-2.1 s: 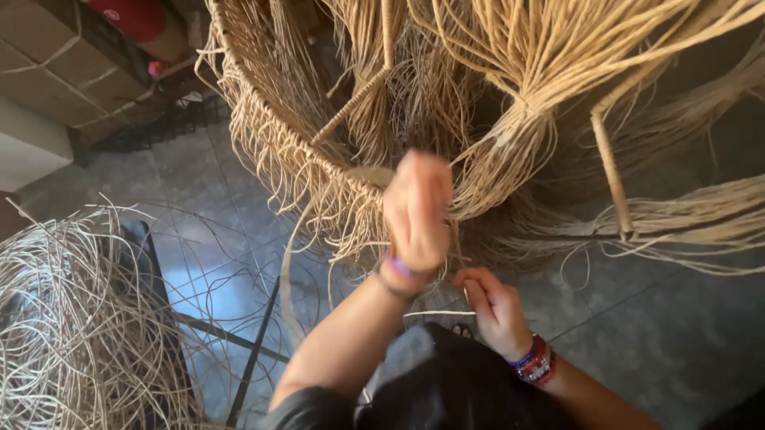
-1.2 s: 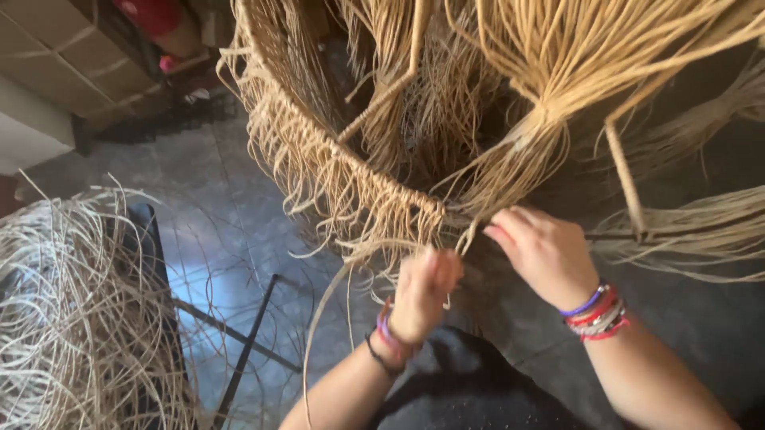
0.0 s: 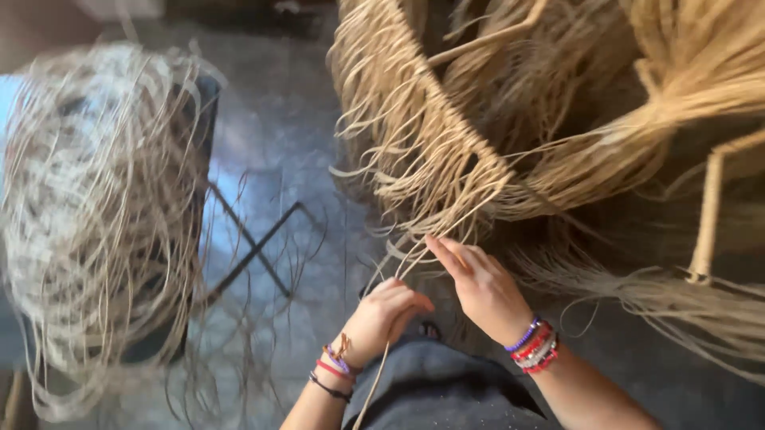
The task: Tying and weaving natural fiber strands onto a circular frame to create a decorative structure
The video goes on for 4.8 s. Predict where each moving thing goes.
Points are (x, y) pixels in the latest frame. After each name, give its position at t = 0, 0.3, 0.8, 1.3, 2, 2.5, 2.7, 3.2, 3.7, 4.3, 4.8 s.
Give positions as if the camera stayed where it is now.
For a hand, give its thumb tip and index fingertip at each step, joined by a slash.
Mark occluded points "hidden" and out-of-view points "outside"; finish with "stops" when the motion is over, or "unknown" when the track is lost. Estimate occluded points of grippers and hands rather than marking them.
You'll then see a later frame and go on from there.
tan fiber strand: (433, 242) (367, 275) hidden hidden hidden hidden hidden hidden hidden hidden hidden
tan fiber strand: hidden hidden hidden hidden hidden (72, 223) (84, 239) (179, 238) (254, 259) (368, 289) (387, 329)
left hand: (423, 305)/(429, 310) (357, 339)/(378, 336) (211, 353)/(221, 340) (81, 320)/(100, 308) (50, 198)/(70, 196) (39, 207)/(96, 174) (35, 207)/(33, 219) (142, 235)/(180, 234) (161, 245)/(210, 220) (284, 211)/(302, 239) (371, 291)/(381, 312)
right hand: (458, 272)/(429, 239) (418, 281)/(387, 249) (251, 367)/(212, 333) (139, 316)/(96, 282) (142, 178)/(126, 168) (61, 227)/(80, 223) (85, 254)/(119, 241) (239, 249)/(220, 208) (303, 268)/(296, 274) (409, 327)/(403, 325) (401, 363)/(397, 353)

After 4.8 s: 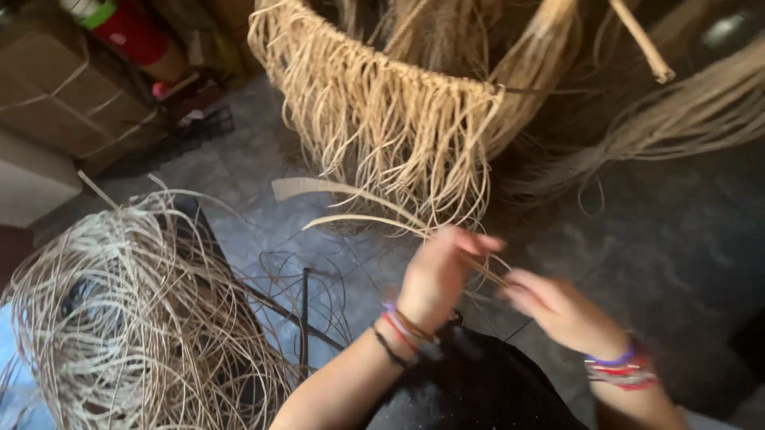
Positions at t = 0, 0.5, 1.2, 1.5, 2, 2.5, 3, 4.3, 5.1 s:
tan fiber strand: (484, 271) (519, 321) (610, 319) (616, 297) (639, 283) (665, 264) (619, 237) (580, 232) (567, 240)
left hand: (459, 242)/(478, 252) (537, 311)/(559, 326) (523, 251)/(554, 264) (569, 259)/(580, 262) (633, 263)/(657, 269) (667, 250)/(688, 241) (579, 181)/(609, 193) (507, 232)/(515, 230) (507, 259)/(492, 258)
right hand: (510, 295)/(499, 293) (525, 337)/(519, 337) (627, 366)/(613, 375) (663, 333)/(650, 322) (639, 302)/(624, 300) (645, 273)/(655, 324) (643, 260)/(621, 269) (651, 248)/(650, 267) (642, 248)/(639, 263)

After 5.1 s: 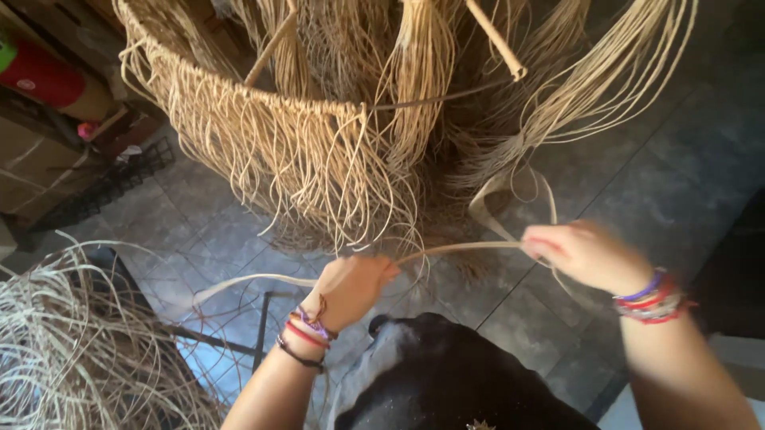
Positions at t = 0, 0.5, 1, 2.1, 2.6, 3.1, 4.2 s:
tan fiber strand: (460, 247) (461, 244) (453, 245) (426, 210) (455, 172) (410, 97) (456, 105)
left hand: (406, 275)/(395, 275) (403, 257)/(398, 263) (402, 267)/(406, 273) (361, 204)/(365, 219) (401, 184)/(403, 180) (439, 157)/(417, 116) (451, 112)/(446, 105)
right hand: (528, 247)/(530, 261) (532, 240)/(516, 230) (492, 250)/(497, 260) (497, 212)/(497, 229) (519, 161)/(504, 163) (443, 89)/(438, 84) (475, 128)/(471, 119)

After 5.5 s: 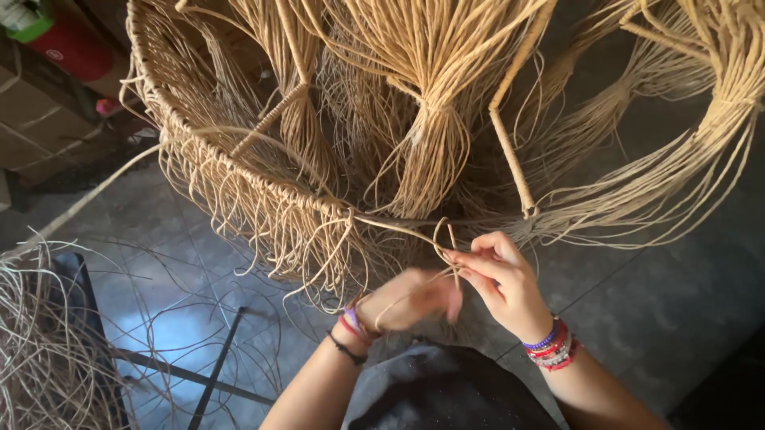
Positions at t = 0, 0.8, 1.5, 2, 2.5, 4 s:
tan fiber strand: (442, 248) (437, 251) (427, 252) (427, 255) (418, 257) (398, 233)
left hand: (457, 299)/(455, 312) (453, 296)/(443, 300) (448, 289)/(449, 296) (427, 296)/(413, 303) (422, 292)/(408, 300) (309, 154)/(329, 192)
right hand: (461, 267)/(452, 254) (458, 269)/(448, 254) (441, 270)/(433, 257) (444, 267)/(430, 254) (429, 267)/(426, 262) (425, 276)/(416, 286)

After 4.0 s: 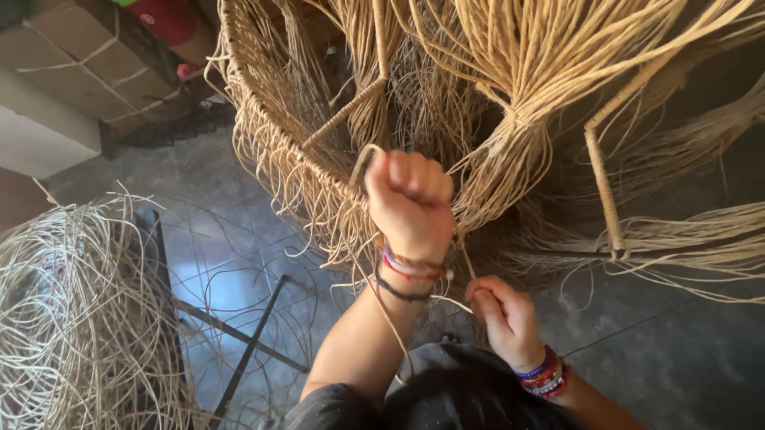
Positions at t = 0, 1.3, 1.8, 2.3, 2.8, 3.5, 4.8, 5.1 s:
tan fiber strand: (461, 245) (423, 243) (387, 251) hidden hidden hidden hidden hidden
tan fiber strand: hidden hidden hidden hidden hidden (41, 361) (73, 364) (44, 393)
left hand: (385, 154)/(399, 195) (407, 280)/(408, 305) (393, 296)/(407, 292) (205, 379)/(219, 363) outside/(64, 424) (81, 384)/(72, 369) (110, 357)/(123, 356) outside
right hand: (481, 290)/(469, 298) (450, 241)/(480, 244) (459, 253)/(454, 229) (257, 390)/(221, 385) outside/(65, 426) (60, 361)/(43, 356) (37, 367)/(48, 374) (101, 361)/(123, 349)

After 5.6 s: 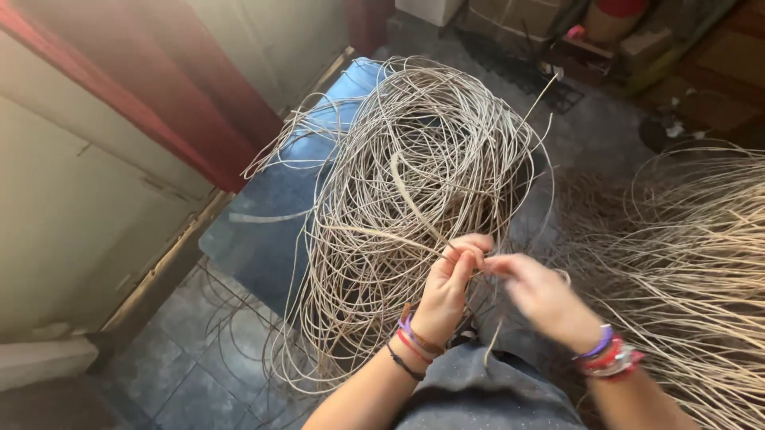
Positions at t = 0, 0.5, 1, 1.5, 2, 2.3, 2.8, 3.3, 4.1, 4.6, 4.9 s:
tan fiber strand: (478, 259) (461, 248) (480, 265) (480, 269) (488, 279) (505, 297) (553, 334) outside outside outside outside
left hand: (473, 252)/(485, 271) (492, 294)/(504, 263) (430, 243)/(458, 236) (490, 289)/(484, 298) (421, 252)/(440, 269) (411, 243)/(437, 256) (563, 330)/(592, 335) (697, 418)/(725, 421) outside outside outside
right hand: (501, 282)/(486, 261) (483, 257)/(479, 273) (497, 274)/(497, 296) (485, 256)/(470, 256) (513, 279)/(497, 291) (530, 300)/(513, 311) (563, 364)/(543, 369) outside outside outside outside

